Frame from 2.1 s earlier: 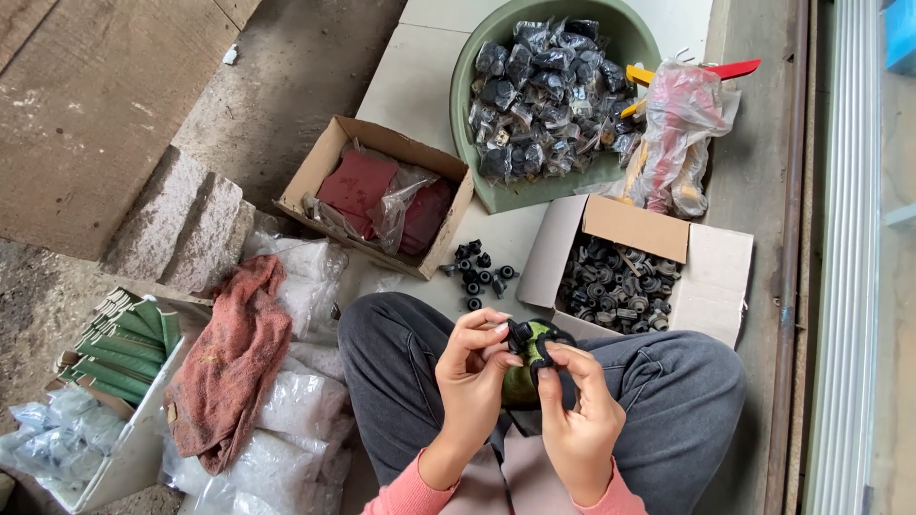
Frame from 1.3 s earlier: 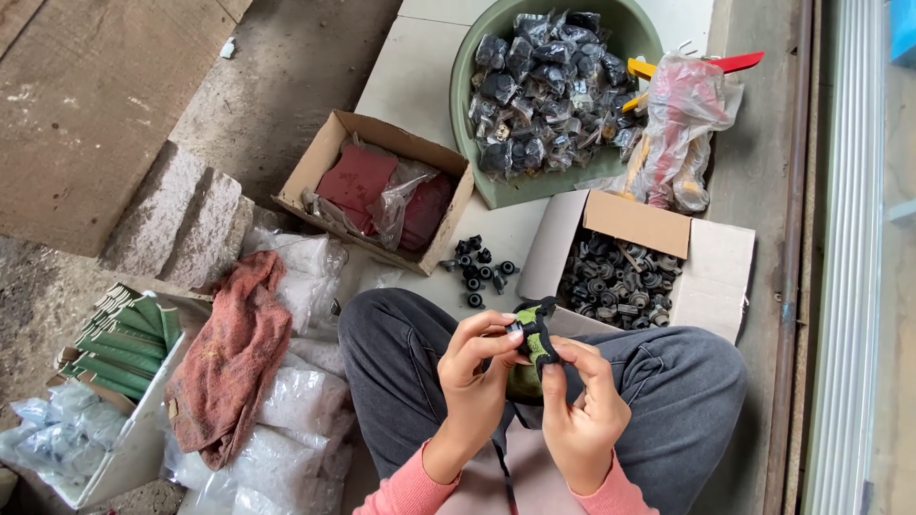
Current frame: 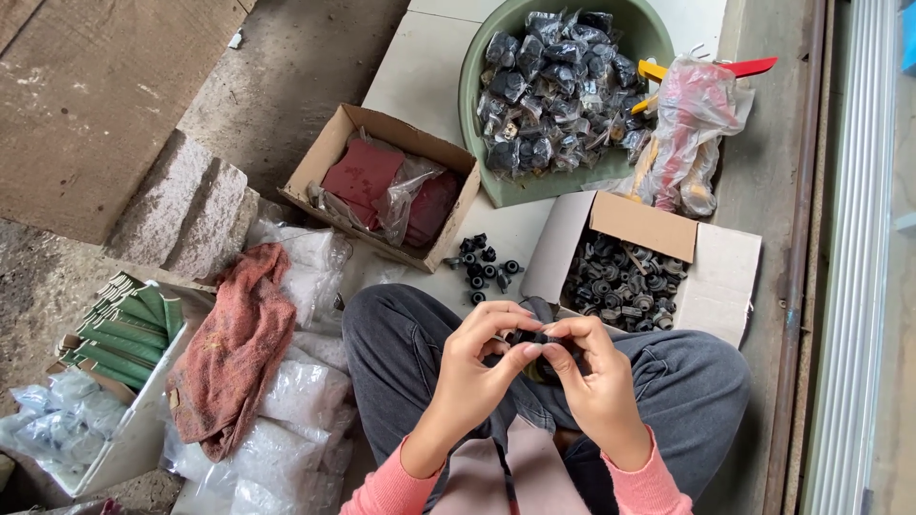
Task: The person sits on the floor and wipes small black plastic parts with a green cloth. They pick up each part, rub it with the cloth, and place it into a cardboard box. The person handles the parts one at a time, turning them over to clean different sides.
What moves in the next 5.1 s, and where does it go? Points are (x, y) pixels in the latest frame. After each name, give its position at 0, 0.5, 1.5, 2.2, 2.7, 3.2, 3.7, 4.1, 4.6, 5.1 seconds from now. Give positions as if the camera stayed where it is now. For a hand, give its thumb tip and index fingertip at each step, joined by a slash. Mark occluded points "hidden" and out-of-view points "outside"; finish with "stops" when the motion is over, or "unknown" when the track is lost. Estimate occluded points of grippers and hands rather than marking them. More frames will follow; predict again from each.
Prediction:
small black plastic part: (524, 339) (520, 345) (523, 342) (518, 348) (529, 350) (508, 336) (482, 309) (499, 315) (513, 311) (525, 332)
green and dark gray cloth: (541, 351) (544, 365) (548, 361) (551, 363) (537, 391) (545, 319) (516, 309) (517, 303) (555, 317) (542, 335)
left hand: (539, 343)/(539, 328) (534, 339)/(529, 345) (514, 340)/(513, 324) (507, 345)/(513, 333) (506, 342)/(523, 338) (495, 345)/(511, 317) (486, 314)/(481, 299) (494, 318)/(496, 301) (506, 319)/(510, 290) (530, 344)/(520, 323)
right hand: (551, 348)/(553, 336) (545, 364)/(542, 339) (549, 350)/(544, 338) (547, 360)/(541, 342) (546, 353)/(556, 328) (572, 327)/(571, 337) (544, 326)/(540, 321) (527, 318)/(532, 316) (591, 322)/(585, 305) (563, 331)/(548, 329)

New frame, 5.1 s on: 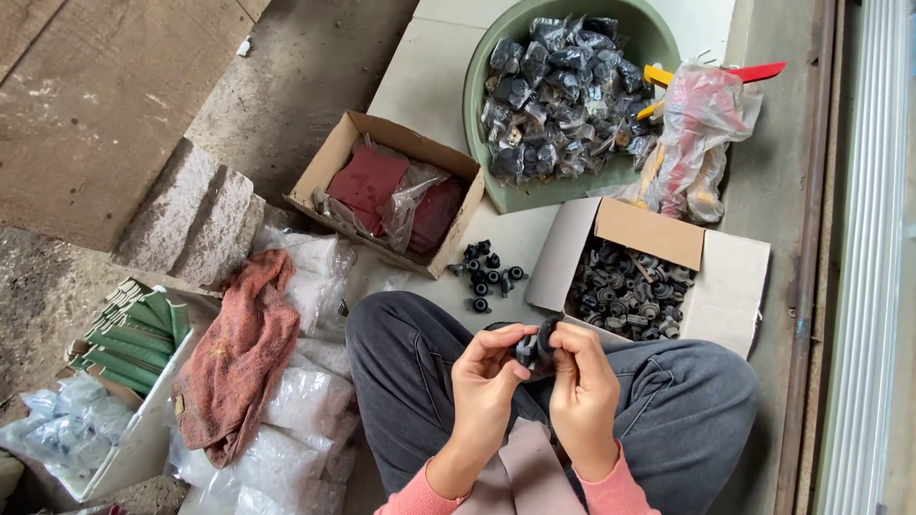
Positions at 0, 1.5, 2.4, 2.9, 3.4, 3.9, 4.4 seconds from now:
small black plastic part: (527, 348) (540, 362) (519, 362) (526, 361) (524, 360) (520, 353) (533, 358)
green and dark gray cloth: (544, 351) (552, 369) (538, 378) (538, 356) (533, 356) (528, 366) (544, 368)
left hand: (532, 360)/(522, 338) (546, 374)/(520, 366) (505, 380)/(499, 363) (522, 367)/(520, 355) (524, 371)/(516, 360) (519, 357)/(515, 353) (521, 361)/(527, 371)
right hand: (566, 347)/(550, 345) (559, 371)/(558, 367) (544, 363)/(539, 363) (558, 361)/(542, 360) (559, 360)/(539, 358) (535, 363)/(529, 352) (551, 348)/(549, 348)

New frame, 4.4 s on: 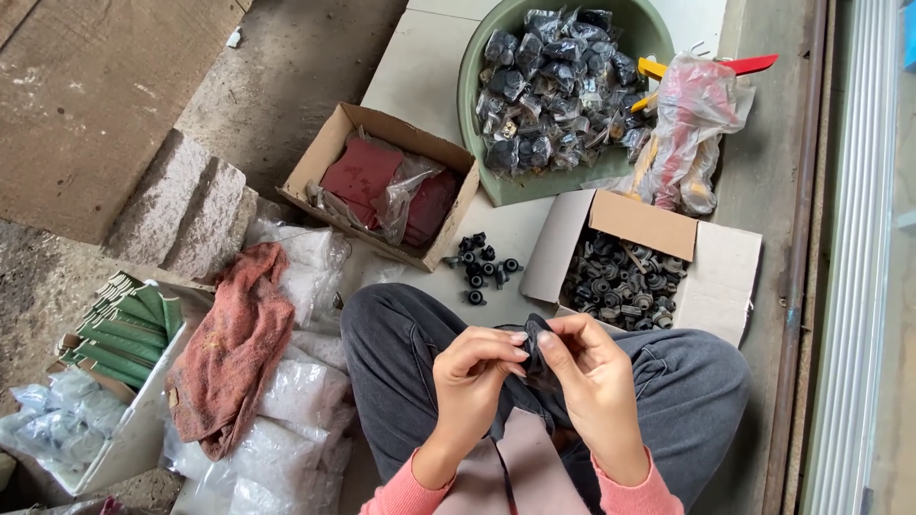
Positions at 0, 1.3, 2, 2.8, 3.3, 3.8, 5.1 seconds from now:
small black plastic part: (528, 345) (513, 346) (509, 345) (509, 341) (502, 332) (517, 330) (543, 322)
green and dark gray cloth: (538, 355) (533, 356) (526, 371) (527, 374) (549, 332) (524, 361) (536, 353)
left hand: (516, 349)/(521, 358) (502, 349)/(497, 356) (502, 343)/(495, 348) (506, 341)/(496, 349) (497, 332)/(496, 328) (503, 336)/(507, 329) (515, 334)/(532, 317)
right hand: (545, 335)/(544, 336) (552, 366)/(560, 351) (540, 370)/(545, 358) (536, 366)/(534, 362) (586, 336)/(598, 330) (535, 328)/(536, 323) (561, 335)/(557, 324)

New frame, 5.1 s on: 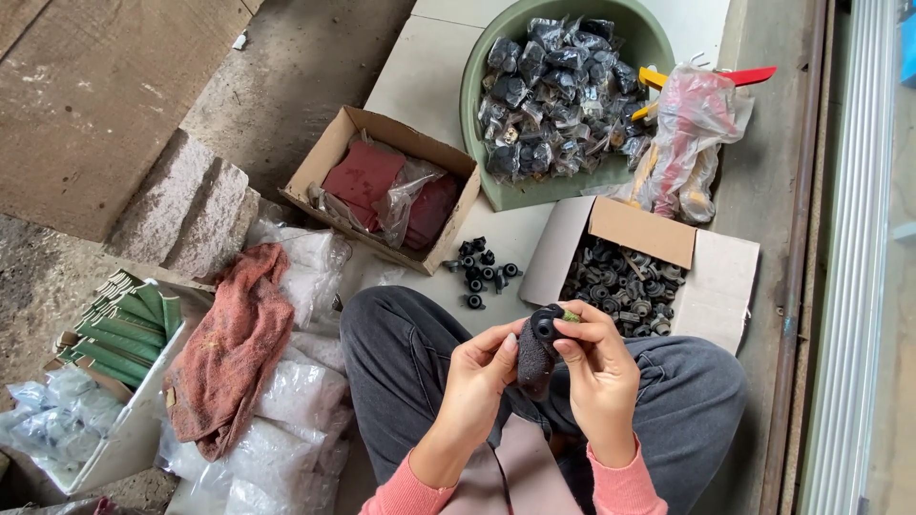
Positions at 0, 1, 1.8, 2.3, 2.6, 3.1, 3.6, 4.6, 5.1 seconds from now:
small black plastic part: (544, 326) (516, 336) (519, 336) (520, 341) (518, 343) (522, 345) (511, 345) (516, 348) (529, 340)
green and dark gray cloth: (537, 358) (564, 346) (545, 370) (540, 368) (538, 370) (539, 365) (532, 375) (525, 361) (532, 379)
left hand: (516, 338)/(533, 322) (514, 341)/(508, 319) (526, 348)/(509, 341) (526, 357)/(500, 355) (513, 353)/(498, 359) (507, 353)/(519, 364) (503, 350)/(491, 366) (508, 358)/(509, 337) (521, 353)/(527, 350)
right hand: (563, 340)/(558, 329) (602, 350)/(607, 344) (543, 367)/(551, 350) (550, 371)/(563, 365) (556, 373)/(566, 367) (546, 360)/(551, 357) (541, 372)/(535, 368) (532, 368)/(529, 352) (539, 353)/(533, 340)

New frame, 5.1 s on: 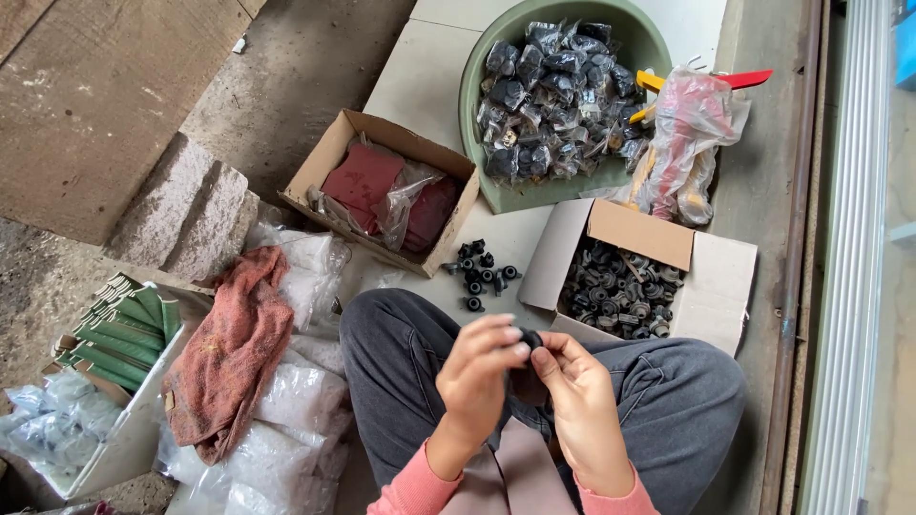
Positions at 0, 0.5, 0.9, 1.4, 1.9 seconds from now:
small black plastic part: (527, 340) (504, 336) (507, 329) (530, 342) (526, 344)
green and dark gray cloth: (530, 379) (528, 317) (548, 355) stops
left hand: (518, 353)/(524, 350) (508, 344)/(494, 324) (512, 340)/(511, 304) (525, 348)/(537, 326) (520, 347)/(523, 337)
right hand: (536, 353)/(530, 340) (523, 370)/(518, 364) (579, 364)/(587, 365) (558, 351)/(554, 350) (547, 348)/(550, 334)

